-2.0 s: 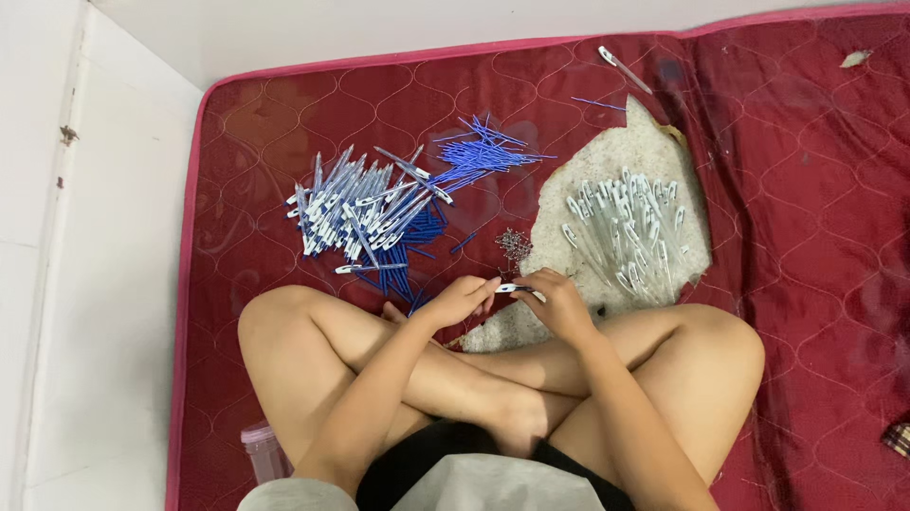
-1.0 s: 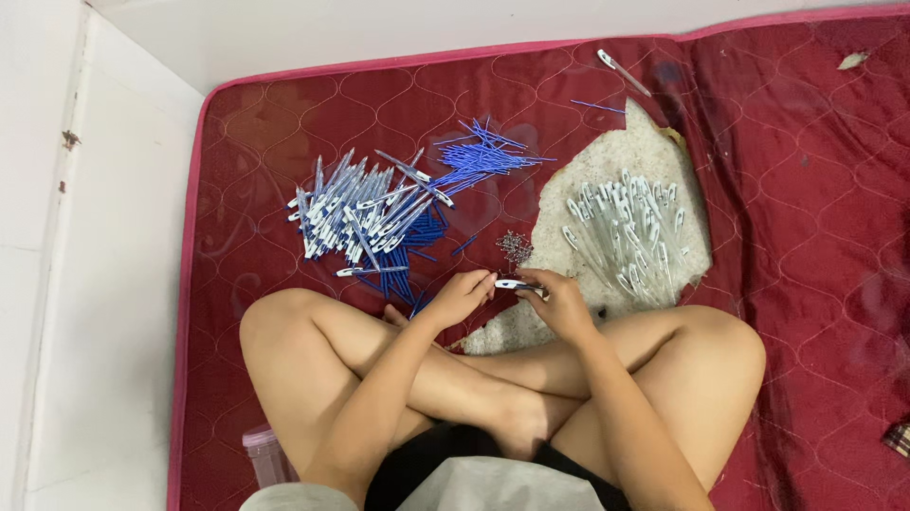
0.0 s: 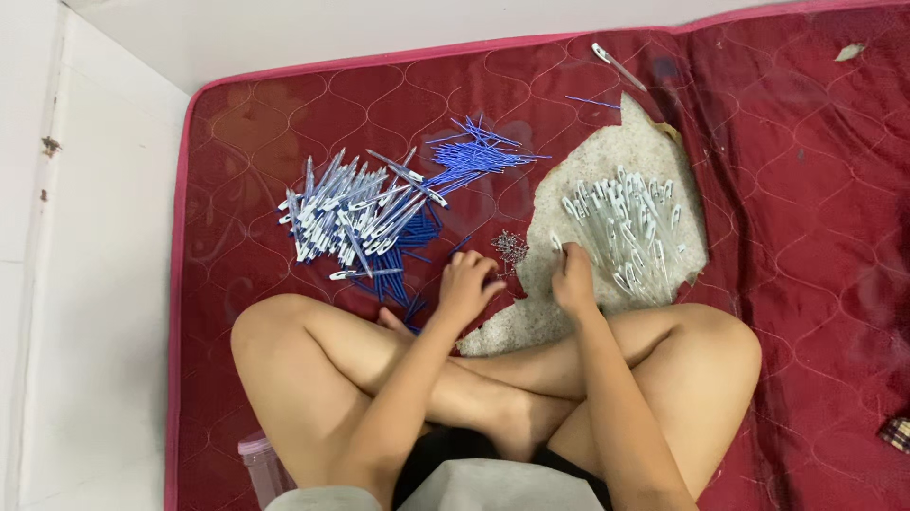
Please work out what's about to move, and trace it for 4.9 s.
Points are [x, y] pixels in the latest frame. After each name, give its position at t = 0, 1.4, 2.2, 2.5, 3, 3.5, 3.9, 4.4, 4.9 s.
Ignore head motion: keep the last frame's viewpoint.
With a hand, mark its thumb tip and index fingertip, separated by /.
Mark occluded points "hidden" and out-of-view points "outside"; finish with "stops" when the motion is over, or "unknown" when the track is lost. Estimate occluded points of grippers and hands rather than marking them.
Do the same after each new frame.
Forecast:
clear pen barrel with white clip: [562, 255] [528, 272] [521, 272] [524, 271] [535, 259] [540, 254] [535, 259] [529, 266] [529, 271]
thin blue ink refill: hidden hidden hidden hidden hidden [451, 185] [495, 251] [493, 264] [496, 265]
left hand: [503, 286]/[497, 269] [509, 279]/[509, 262] [503, 258]/[501, 248] [508, 260]/[507, 253] [461, 219]/[458, 203] [463, 192]/[456, 184] [478, 257]/[483, 251] [469, 265]/[482, 260] [466, 266]/[483, 260]
right hand: [562, 249]/[559, 248] [507, 275]/[508, 282] [506, 270]/[506, 279] [509, 270]/[507, 273] [533, 246]/[521, 258] [532, 244]/[526, 259] [531, 253]/[519, 247] [521, 261]/[512, 255] [521, 265]/[511, 258]

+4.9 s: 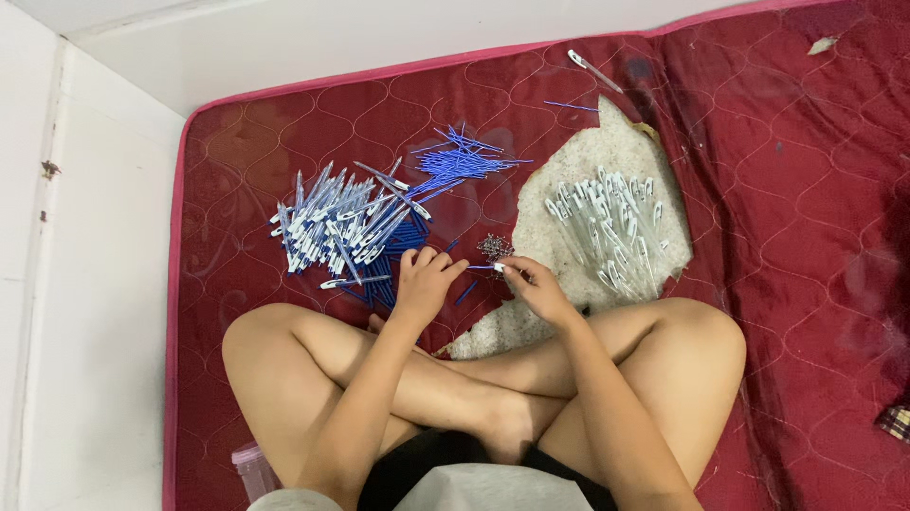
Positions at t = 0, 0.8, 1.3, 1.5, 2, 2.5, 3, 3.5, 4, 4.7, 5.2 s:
clear pen barrel with white clip: [512, 271] [497, 290] [519, 276] [516, 279] [516, 281] [508, 284] [503, 290] [503, 291] [357, 227] [347, 166] [347, 166]
clear pen barrel with white clip: hidden hidden hidden hidden hidden hidden hidden hidden hidden [562, 246] [523, 264]
thin blue ink refill: [481, 267] [479, 286] [498, 270] [494, 277] [492, 278] [490, 283] hidden hidden hidden hidden hidden
left hand: [452, 269]/[468, 262] [488, 296]/[479, 283] [464, 291]/[463, 286] [462, 285]/[463, 280] [464, 282]/[466, 277] [477, 284]/[481, 281] [484, 295]/[488, 293] [484, 296]/[483, 296] [376, 231]/[381, 231] [490, 281]/[487, 269] [483, 266]/[482, 265]
right hand: [503, 265]/[495, 259] [485, 292]/[477, 283] [514, 279]/[501, 270] [508, 282]/[496, 275] [508, 280]/[495, 276] [503, 286]/[491, 276] [499, 294]/[494, 284] [498, 299]/[493, 276] [547, 261]/[563, 232] [550, 268]/[556, 269] [520, 269]/[513, 265]

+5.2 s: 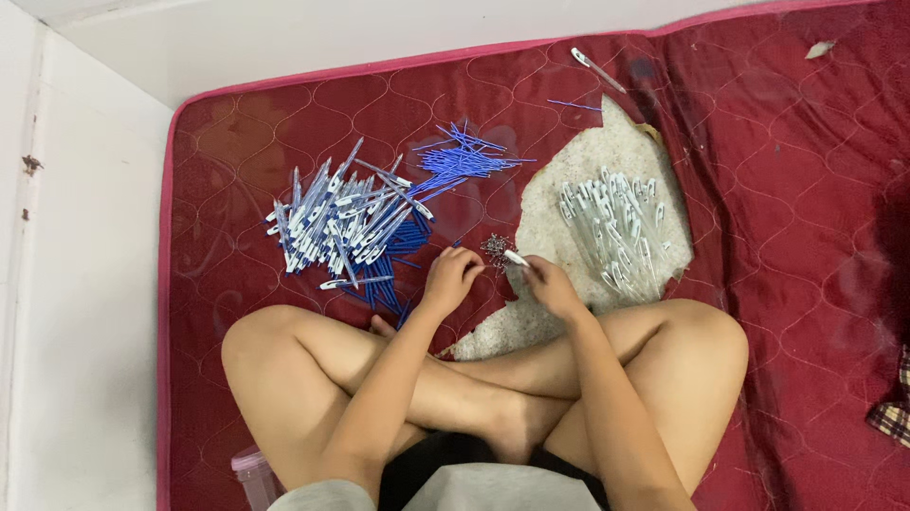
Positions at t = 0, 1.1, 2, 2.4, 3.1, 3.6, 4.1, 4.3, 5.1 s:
clear pen barrel with white clip: [525, 264] [515, 270] [514, 273] [514, 273] [516, 267] [537, 264] [526, 262] [518, 270] [502, 294]
thin blue ink refill: hidden hidden hidden hidden hidden [433, 191] [468, 226] [481, 271] [472, 285]
left hand: [484, 266]/[483, 265] [481, 262]/[480, 262] [481, 264]/[480, 263] [482, 266]/[480, 265] [492, 266]/[495, 258] [439, 201]/[432, 194] [459, 237]/[458, 235] [460, 276]/[463, 276] [481, 293]/[462, 271]
right hand: [521, 269]/[514, 265] [509, 276]/[505, 270] [509, 279]/[507, 273] [509, 279]/[508, 277] [510, 273]/[506, 276] [528, 249]/[531, 278] [517, 257]/[512, 268] [509, 264]/[499, 263] [486, 297]/[476, 285]

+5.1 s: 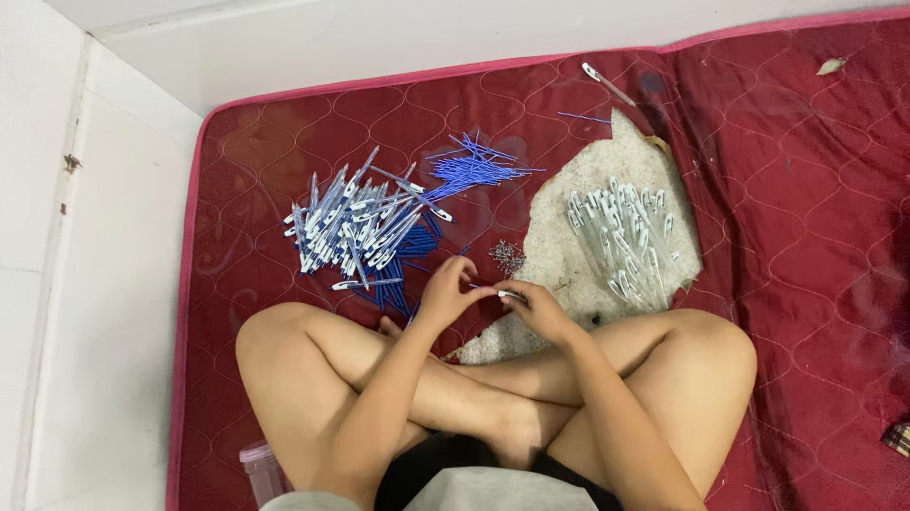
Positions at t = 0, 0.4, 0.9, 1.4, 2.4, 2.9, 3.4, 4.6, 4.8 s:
clear pen barrel with white clip: [513, 297] [524, 287] [533, 279] [533, 279] [514, 296] [498, 275] [309, 233] [345, 161] [345, 161]
clear pen barrel with white clip: hidden hidden hidden hidden hidden hidden [567, 241] [518, 270] [519, 270]
thin blue ink refill: [483, 287] [501, 278] [510, 269] [510, 269] hidden hidden hidden hidden hidden
dark blue plastic tube: hidden [442, 267] [479, 267] [478, 268] hidden hidden hidden hidden hidden
left hand: [493, 295]/[475, 273] [458, 270]/[452, 265] [476, 270]/[474, 267] [472, 270]/[472, 267] [496, 293]/[495, 305] [477, 283]/[475, 283] [339, 235]/[306, 233] [487, 261]/[493, 257] [490, 262]/[497, 261]
right hand: [497, 299]/[487, 288] [510, 287]/[503, 277] [523, 278]/[514, 269] [524, 279]/[515, 270] [505, 302]/[500, 293] [521, 285]/[529, 255] [565, 270]/[588, 253] [522, 275]/[515, 269] [523, 272]/[516, 268]

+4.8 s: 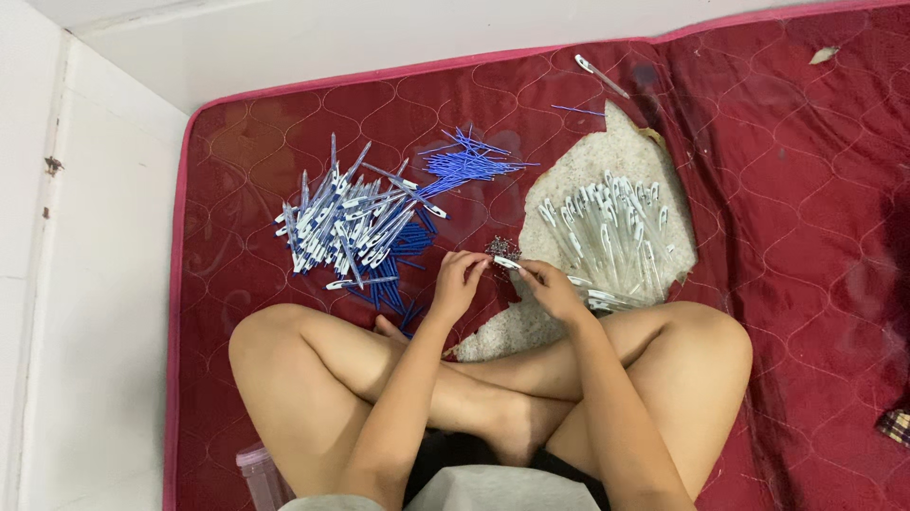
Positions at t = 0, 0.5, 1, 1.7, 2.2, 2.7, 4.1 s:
thin blue ink refill: hidden hidden [447, 189] [478, 226] [493, 255] [492, 271] [497, 258]
left hand: [486, 260]/[492, 258] [502, 265]/[495, 266] [446, 197]/[442, 190] [472, 233]/[473, 228] [483, 256]/[488, 256] [491, 265]/[495, 264] [426, 271]/[419, 267]

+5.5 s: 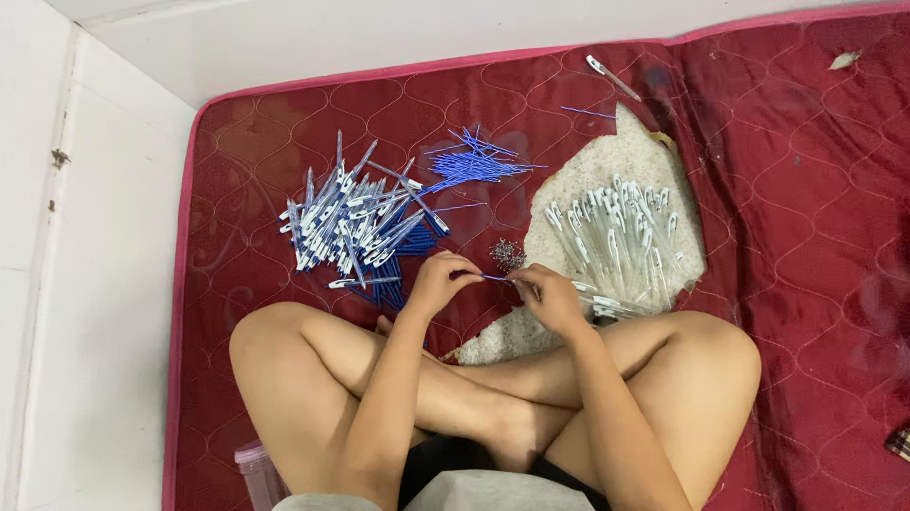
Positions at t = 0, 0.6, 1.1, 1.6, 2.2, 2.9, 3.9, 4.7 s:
clear pen barrel with white clip: [526, 282] [521, 282] [516, 290] [519, 286] [350, 220] [401, 164] stops
clear pen barrel with white clip: [590, 287] [590, 287] [590, 287] [590, 287] [585, 284] [560, 274] [535, 277] [551, 270]
thin blue ink refill: [459, 207] [459, 207] [459, 207] [459, 207] [459, 207] [459, 207] [459, 207] [512, 257]
left hand: [482, 280]/[481, 275] [502, 278]/[503, 280] [512, 288]/[507, 272] [513, 289]/[515, 274] [367, 222]/[345, 210] [500, 275]/[500, 269] [501, 244]/[499, 240] [496, 245]/[494, 248]
right hand: [515, 281]/[505, 278] [512, 288]/[504, 277] [512, 299]/[506, 264] [507, 298]/[512, 251] [567, 281]/[565, 274] [543, 274]/[540, 264] [516, 280]/[517, 264] [529, 269]/[528, 259]

